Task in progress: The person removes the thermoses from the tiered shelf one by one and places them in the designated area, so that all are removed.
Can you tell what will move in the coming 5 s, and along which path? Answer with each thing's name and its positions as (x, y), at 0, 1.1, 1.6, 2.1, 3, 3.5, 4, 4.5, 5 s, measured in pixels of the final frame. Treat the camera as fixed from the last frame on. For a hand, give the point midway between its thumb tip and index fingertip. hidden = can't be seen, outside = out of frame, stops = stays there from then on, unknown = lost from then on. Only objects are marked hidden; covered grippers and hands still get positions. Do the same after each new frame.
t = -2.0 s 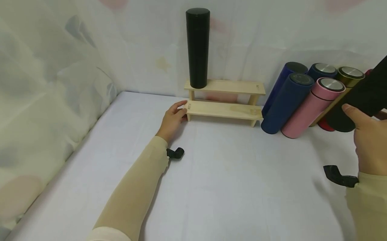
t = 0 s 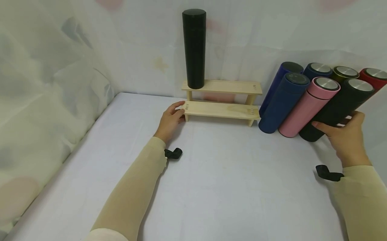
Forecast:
right hand: (328, 114) (370, 95) (363, 90) (317, 98) (230, 91) (212, 73) (201, 64) (194, 59) (192, 58)

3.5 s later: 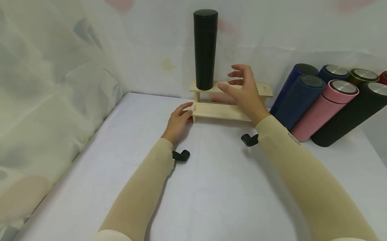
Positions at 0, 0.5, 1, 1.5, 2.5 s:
right hand: (222, 74) (211, 65) (204, 60) (202, 59) (202, 67)

